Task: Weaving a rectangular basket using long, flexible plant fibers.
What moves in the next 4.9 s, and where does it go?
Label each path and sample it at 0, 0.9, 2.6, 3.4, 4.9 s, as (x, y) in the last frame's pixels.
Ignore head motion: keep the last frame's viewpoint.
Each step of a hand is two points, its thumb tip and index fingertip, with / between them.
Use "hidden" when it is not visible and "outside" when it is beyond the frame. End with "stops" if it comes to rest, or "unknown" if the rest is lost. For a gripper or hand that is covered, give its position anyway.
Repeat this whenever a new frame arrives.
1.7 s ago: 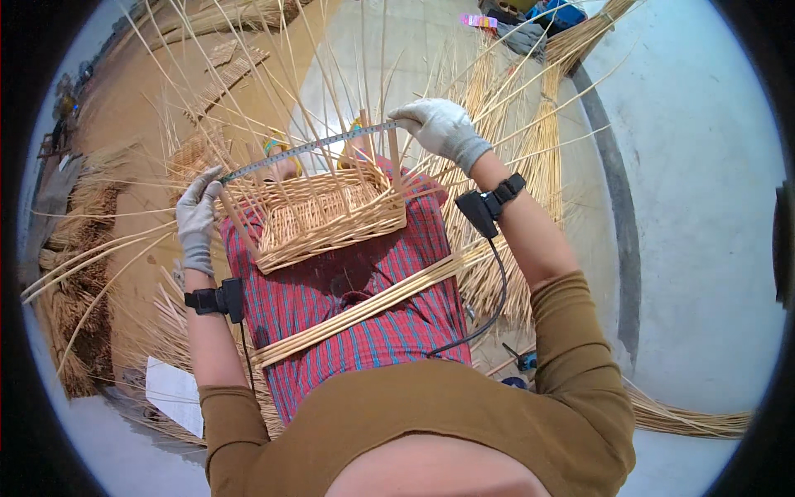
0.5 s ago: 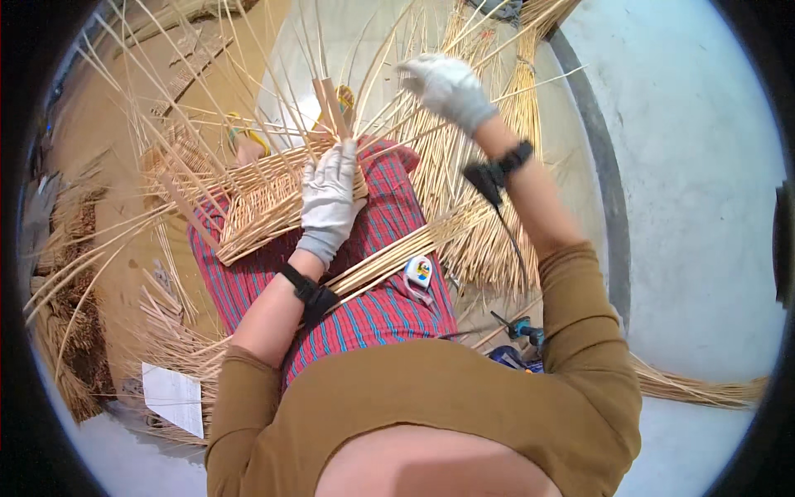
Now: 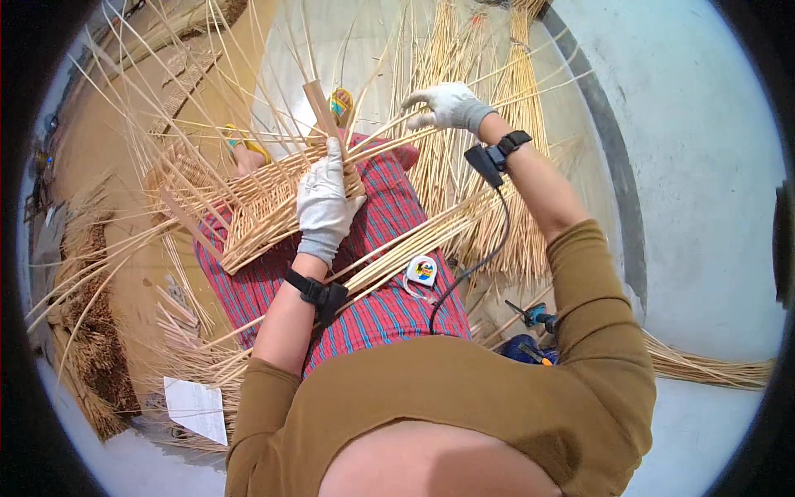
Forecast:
rectangular wicker basket: (273, 209) (305, 192) (284, 202) (282, 199) (279, 213)
long willow strand: hidden (185, 226) (54, 222) hidden (297, 241)
left hand: (358, 195)/(332, 139) (258, 170)/(273, 175) unknown
right hand: (411, 120)/(417, 111) (326, 177)/(345, 142) (336, 155)/(334, 108) (337, 147)/(337, 110) (287, 251)/(285, 245)

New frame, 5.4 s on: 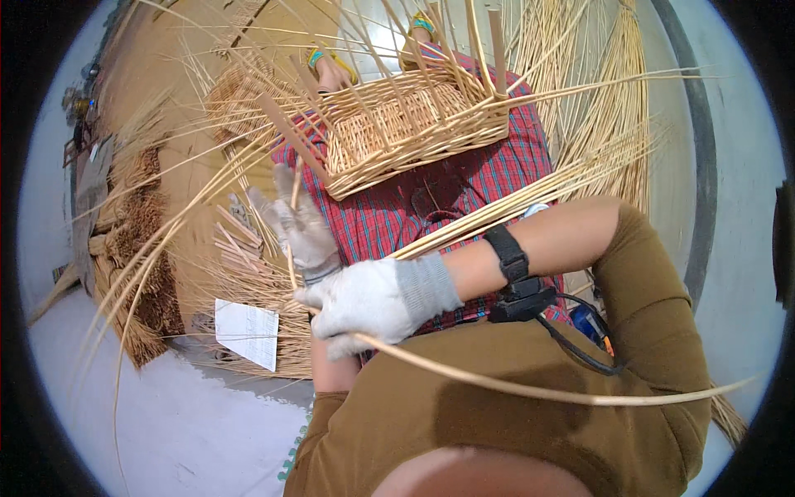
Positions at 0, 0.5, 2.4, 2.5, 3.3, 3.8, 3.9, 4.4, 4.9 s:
long willow strand: (416, 360) (424, 356) (468, 75) (470, 74) (323, 40) (397, 18) (390, 14) outside (417, 57)
left hand: (301, 191)/(272, 185) (317, 181)/(306, 148) (351, 157)/(338, 165) (350, 154)/(337, 163) (391, 140)/(390, 143) (400, 141)/(405, 136) (399, 141)/(403, 138) (400, 139)/(403, 140) (396, 134)/(388, 139)
right hand: (338, 344)/(334, 326) (338, 302)/(344, 282) (425, 139)/(416, 142) (426, 136)/(416, 141) (348, 99)/(320, 79) (415, 104)/(410, 41) (412, 115)/(399, 56) (385, 70)/(406, 10) (426, 91)/(423, 128)

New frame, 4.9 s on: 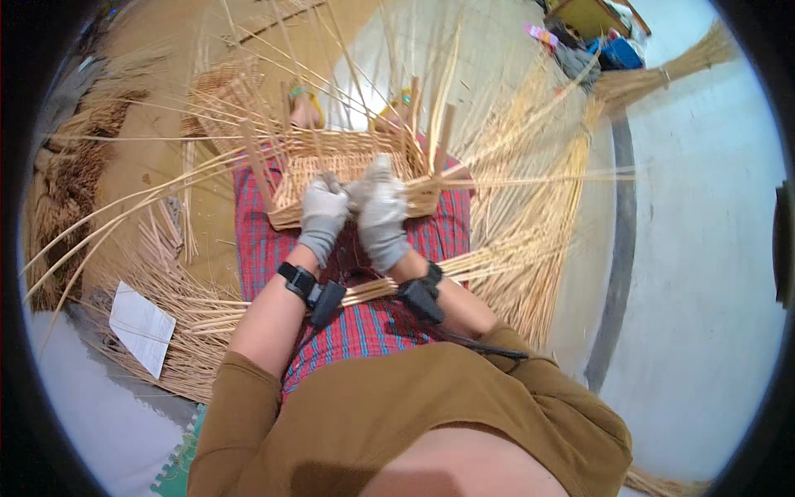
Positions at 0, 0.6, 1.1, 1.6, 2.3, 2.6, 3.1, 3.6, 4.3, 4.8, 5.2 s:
long willow strand: (391, 124) (492, 179) (477, 106) (435, 63) hidden hidden hidden hidden hidden hidden hidden
long willow strand: hidden hidden hidden hidden (345, 257) (347, 205) (449, 182) (439, 176) (364, 117) (450, 158) (440, 155)
left hand: (343, 185)/(335, 186) (393, 184)/(386, 186) (389, 181)/(385, 187) (386, 175)/(382, 185) (289, 253)/(294, 245) (249, 223)/(245, 229) (277, 206)/(268, 184) (300, 186)/(291, 168) (320, 187)/(318, 199) (330, 176)/(317, 193) (375, 187)/(370, 191)
right hand: (387, 155)/(372, 185) (403, 189)/(421, 178) (406, 172)/(418, 158) (408, 95)/(441, 67) (401, 250)/(403, 247) (410, 199)/(408, 200) (422, 177)/(427, 177) (396, 175)/(400, 177) (335, 122)/(335, 100) (404, 174)/(379, 189) (426, 154)/(433, 151)

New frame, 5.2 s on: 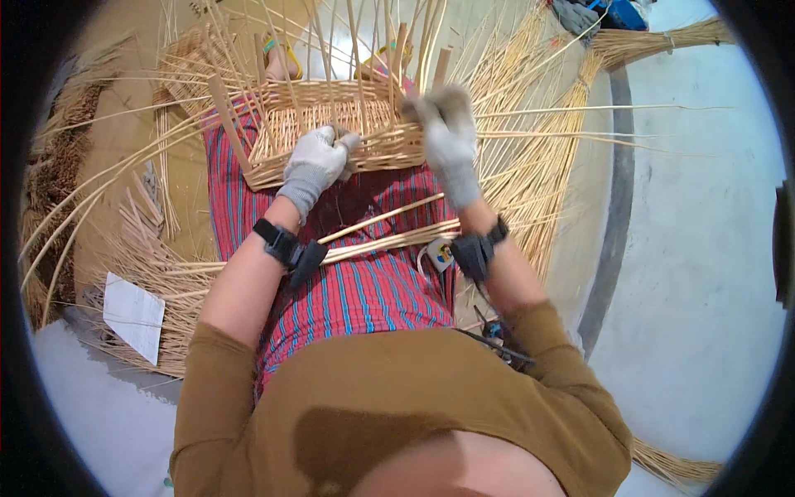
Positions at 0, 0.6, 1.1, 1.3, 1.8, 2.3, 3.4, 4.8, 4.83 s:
long willow strand: (429, 106) (505, 121) (492, 123) (387, 48) hidden hidden hidden hidden hidden
long willow strand: (385, 215) (385, 215) (385, 215) (385, 215) (365, 227) (339, 169) (347, 298) (413, 117) (414, 122)
left hand: (357, 142)/(352, 146) (353, 114)/(335, 96) (407, 127)/(404, 130) (394, 118)/(385, 121) (341, 190)/(349, 166) (239, 188)/(247, 165) (218, 108)/(252, 133) (284, 157)/(267, 158) (284, 154)/(266, 159)
right hand: (413, 104)/(421, 101) (474, 121)/(453, 114) (506, 109)/(507, 107) (392, 51)/(386, 16) (386, 229)/(392, 215) (340, 155)/(301, 164) (286, 271)/(276, 252) (359, 140)/(356, 138) (354, 142)/(350, 142)

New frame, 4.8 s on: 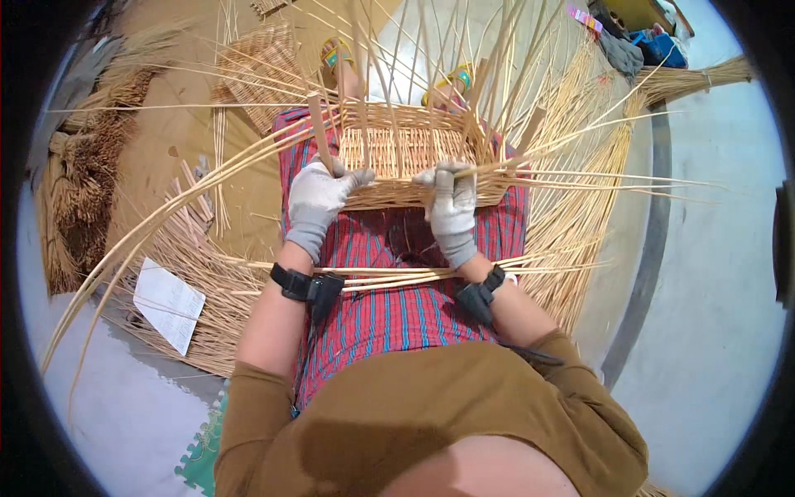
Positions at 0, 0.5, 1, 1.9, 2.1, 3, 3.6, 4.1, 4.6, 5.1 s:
rectangular wicker basket: (407, 157) (413, 161) (399, 154) (411, 156) (392, 152) (412, 157) (417, 162) (417, 162) (389, 75) (451, 159)
long willow strand: (497, 165) (527, 171) (412, 28) (540, 162) (442, 66) hidden hidden hidden hidden hidden
left hand: (364, 177)/(345, 178) (337, 142)/(325, 134) (402, 157)/(389, 170) (456, 169)/(451, 168) (445, 149)/(435, 153) (460, 176)/(470, 131) (425, 301)/(429, 271) (466, 249)/(477, 218) (490, 121)/(527, 25) (553, 270)/(612, 251)
right hand: (439, 176)/(434, 175) (509, 164)/(519, 161) (416, 75)/(423, 40) (538, 151)/(549, 146) (459, 55)/(469, 21) (484, 162)/(486, 125) (537, 228)/(551, 200) (500, 238)/(499, 224) (540, 173)/(536, 164) (572, 78)/(563, 65)

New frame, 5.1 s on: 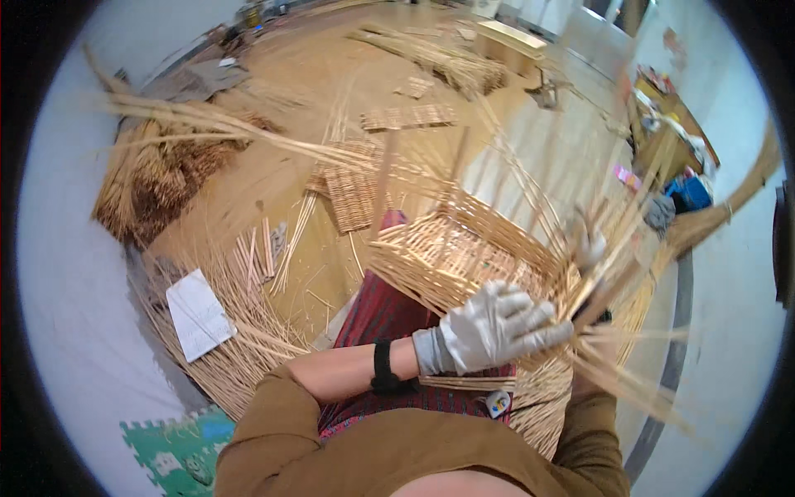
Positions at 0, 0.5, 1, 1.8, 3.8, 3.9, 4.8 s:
rectangular wicker basket: (466, 261) (524, 257) (510, 255) (504, 250) (454, 273) (450, 268) (459, 282)
left hand: (524, 343)/(566, 322) (565, 329)/(585, 272) (488, 224)/(481, 215) (480, 210)/(471, 206) (409, 217)/(418, 195) (410, 211)/(418, 192) (431, 304)/(435, 281)
right hand: (573, 222)/(571, 213) (612, 303)/(613, 295) (568, 229)/(583, 238) (567, 231)/(574, 243) (467, 281)/(490, 269) (460, 280)/(484, 271) (494, 217)/(505, 195)

